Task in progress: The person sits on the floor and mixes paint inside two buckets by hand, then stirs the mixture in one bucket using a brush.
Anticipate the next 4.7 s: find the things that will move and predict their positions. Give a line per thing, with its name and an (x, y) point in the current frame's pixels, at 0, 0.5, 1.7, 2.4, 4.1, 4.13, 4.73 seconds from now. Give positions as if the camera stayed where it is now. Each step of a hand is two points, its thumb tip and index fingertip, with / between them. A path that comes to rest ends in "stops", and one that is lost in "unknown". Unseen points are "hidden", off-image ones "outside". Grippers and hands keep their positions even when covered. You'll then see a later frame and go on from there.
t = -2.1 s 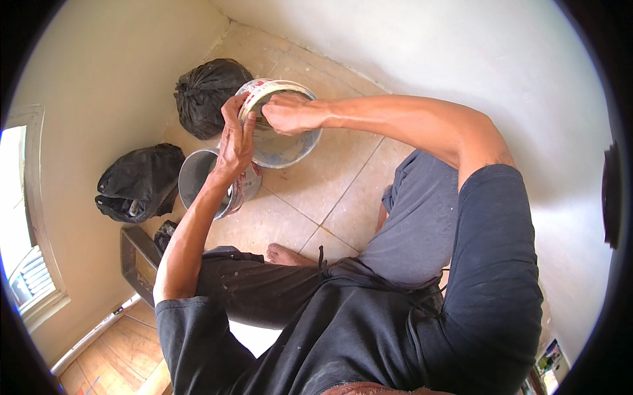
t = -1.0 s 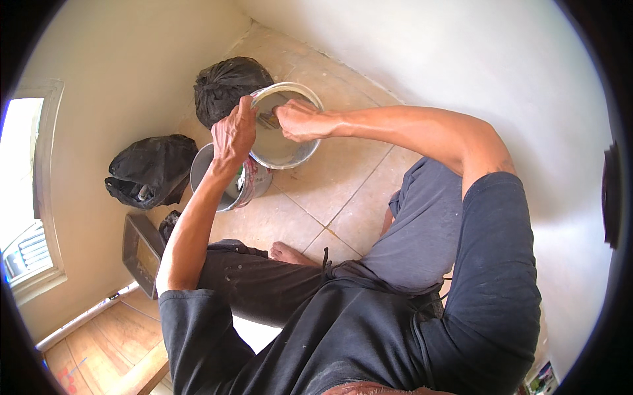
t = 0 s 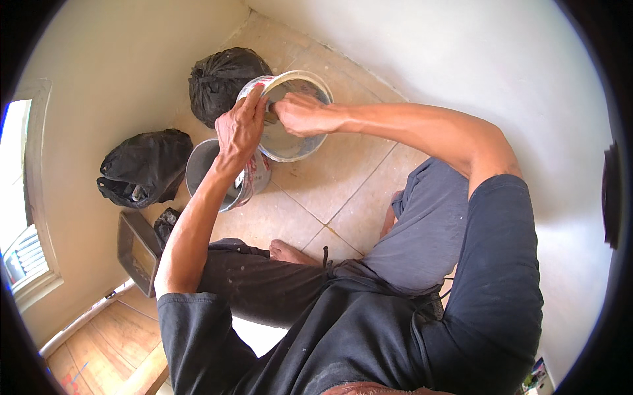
white paint bucket with red label: (287, 115) (286, 113) (285, 112) (273, 107) (288, 111) (290, 111) (297, 111)
paintbrush with yellow handle: (272, 113) (278, 120) (272, 104) (270, 99) (271, 123) (272, 125) (278, 119)
left hand: (266, 98)/(262, 84) (259, 96)/(256, 85) (252, 101)/(250, 91) (236, 96)/(237, 89) (259, 100)/(261, 82) (260, 100)/(261, 82) (268, 99)/(270, 82)
right hand: (291, 125)/(290, 121) (294, 125)/(294, 122) (288, 116)/(292, 111) (285, 110)/(295, 109) (287, 129)/(286, 126) (289, 130)/(287, 128) (293, 125)/(287, 123)

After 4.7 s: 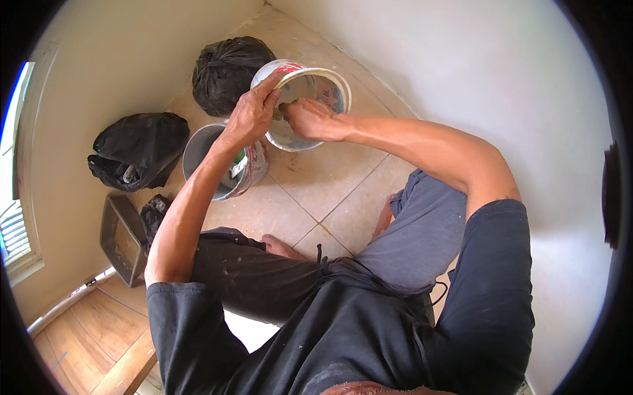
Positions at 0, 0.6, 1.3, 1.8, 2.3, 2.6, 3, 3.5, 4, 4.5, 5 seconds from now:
paintbrush with yellow handle: (281, 112) (282, 97) (277, 111) (286, 105) (281, 109) (276, 106) (275, 106) (277, 111) (283, 96) (289, 109) (289, 115)
left hand: (277, 89)/(280, 73) (279, 90)/(283, 74) (276, 88)/(279, 72) (273, 90)/(272, 76) (258, 97)/(258, 82) (259, 93)/(258, 80) (260, 92)/(259, 80) (272, 89)/(270, 78) (281, 89)/(277, 76) (280, 90)/(277, 75) (272, 86)/(268, 78)
right hand: (296, 119)/(289, 116) (293, 116)/(294, 115) (294, 119)/(295, 118) (302, 113)/(305, 112) (297, 115)/(299, 114) (291, 117)/(296, 114) (289, 115)/(291, 113) (294, 120)/(294, 117) (295, 112)/(297, 113) (302, 116)/(305, 115) (304, 117)/(306, 117)

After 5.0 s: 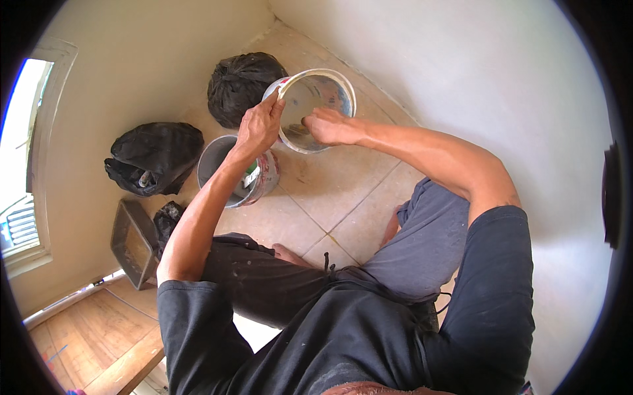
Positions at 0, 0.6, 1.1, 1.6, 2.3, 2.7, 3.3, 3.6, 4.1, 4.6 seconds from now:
paintbrush with yellow handle: (299, 128) (303, 126) (301, 129) (298, 131) (299, 115) (307, 117) (301, 111) (294, 116) stops
left hand: (282, 100)/(279, 93) (290, 103)/(284, 93) (294, 108)/(292, 91) (296, 109)/(294, 93) (289, 106)/(282, 95) (298, 110)/(289, 94) (281, 110)/(275, 106) (271, 112)/(266, 105) (289, 105)/(283, 92) (283, 103)/(279, 92)
right hand: (314, 131)/(315, 131) (316, 130)/(319, 127) (316, 137)/(315, 135) (313, 136)/(312, 136) (316, 122)/(318, 119) (317, 117)/(322, 115) (314, 112)/(317, 110) (311, 119)/(312, 118) (306, 128)/(302, 128) (311, 126)/(314, 122)

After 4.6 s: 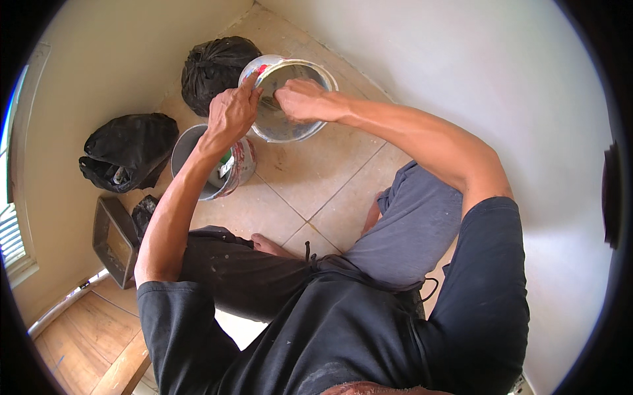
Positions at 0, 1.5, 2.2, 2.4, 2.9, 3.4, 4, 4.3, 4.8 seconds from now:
paintbrush with yellow handle: (272, 101) (269, 97) (271, 102) (271, 108) (282, 89) (276, 82) (267, 86) (261, 94) (268, 104)
left hand: (258, 88)/(254, 76) (268, 88)/(264, 70) (271, 84)/(269, 66) (269, 86)/(270, 66) (268, 84)/(267, 65) (258, 87)/(253, 72) (245, 86)/(241, 84) (246, 90)/(242, 80) (255, 89)/(250, 75)
right hand: (288, 111)/(292, 107) (293, 115)/(291, 109) (288, 116)/(287, 112) (292, 120)/(284, 112) (305, 100)/(302, 98) (299, 90)/(300, 89) (288, 93)/(292, 90) (278, 100)/(278, 97) (282, 113)/(282, 111)

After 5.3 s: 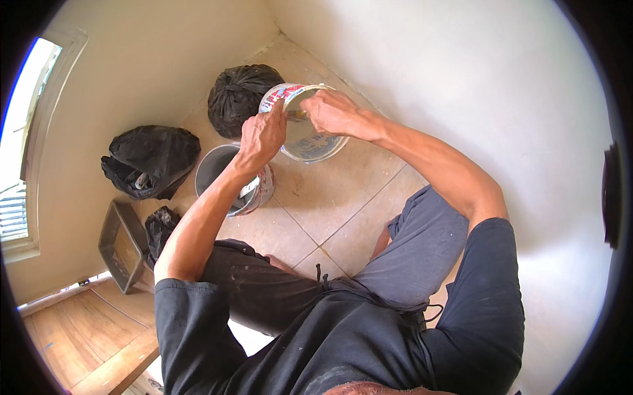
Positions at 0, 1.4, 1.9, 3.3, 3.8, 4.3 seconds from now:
white paint bucket with red label: (307, 122) (313, 123) (316, 123) (294, 130) (303, 128) (303, 128)
paintbrush with yellow handle: (298, 114) (292, 131) (296, 129) (295, 131) (298, 130) (297, 136)
left hand: (284, 114)/(280, 101) (282, 118)/(285, 98) (289, 120)/(294, 98) (267, 120)/(270, 101) (283, 121)/(287, 102) (276, 119)/(279, 101)
right hand: (315, 116)/(318, 115) (306, 141)/(307, 135) (307, 138)/(306, 136) (317, 126)/(316, 125) (301, 130)/(304, 128) (311, 137)/(313, 136)

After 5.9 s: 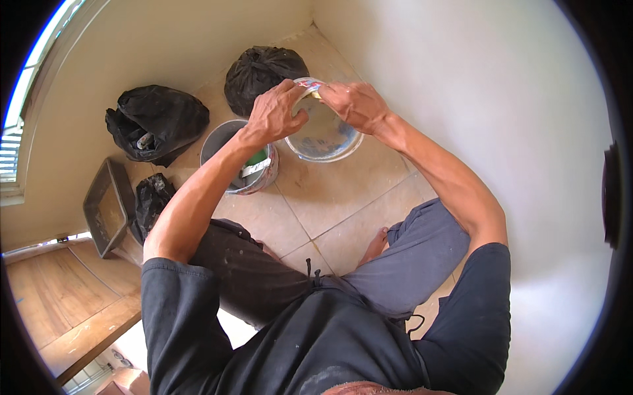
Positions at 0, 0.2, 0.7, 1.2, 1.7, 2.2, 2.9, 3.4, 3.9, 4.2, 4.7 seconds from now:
white paint bucket with red label: (323, 121) (319, 121) (321, 128) (323, 122) (324, 123) (319, 122) (320, 122) (317, 124) (313, 126) stops
paintbrush with yellow handle: (315, 96) (310, 99) (320, 96) (325, 96) (324, 97) (315, 96) (304, 92) (300, 97) (308, 102) (315, 106) (310, 111)
flat paint-stained stirring stick: (256, 168) (256, 168) (256, 168) (264, 160) (255, 159) (266, 153) (275, 156) (298, 132) (331, 118) stops
left hand: (302, 105)/(307, 88) (308, 107)/(304, 90) (310, 101)/(308, 92) (314, 101)/(312, 90) (311, 104)/(311, 88) (309, 103)/(303, 89) (291, 102)/(294, 92) (297, 104)/(292, 92) (303, 109)/(296, 95) (304, 113)/(300, 96) (299, 117)/(294, 101)
right hand: (326, 99)/(325, 93) (321, 99)/(321, 96) (306, 113)/(306, 102) (279, 165)/(276, 158) (283, 152)/(279, 151) (293, 130)/(295, 137) (281, 151)/(275, 144) (329, 111)/(320, 107) (363, 111)/(360, 107) (341, 126)/(340, 122) (349, 126)/(349, 125)

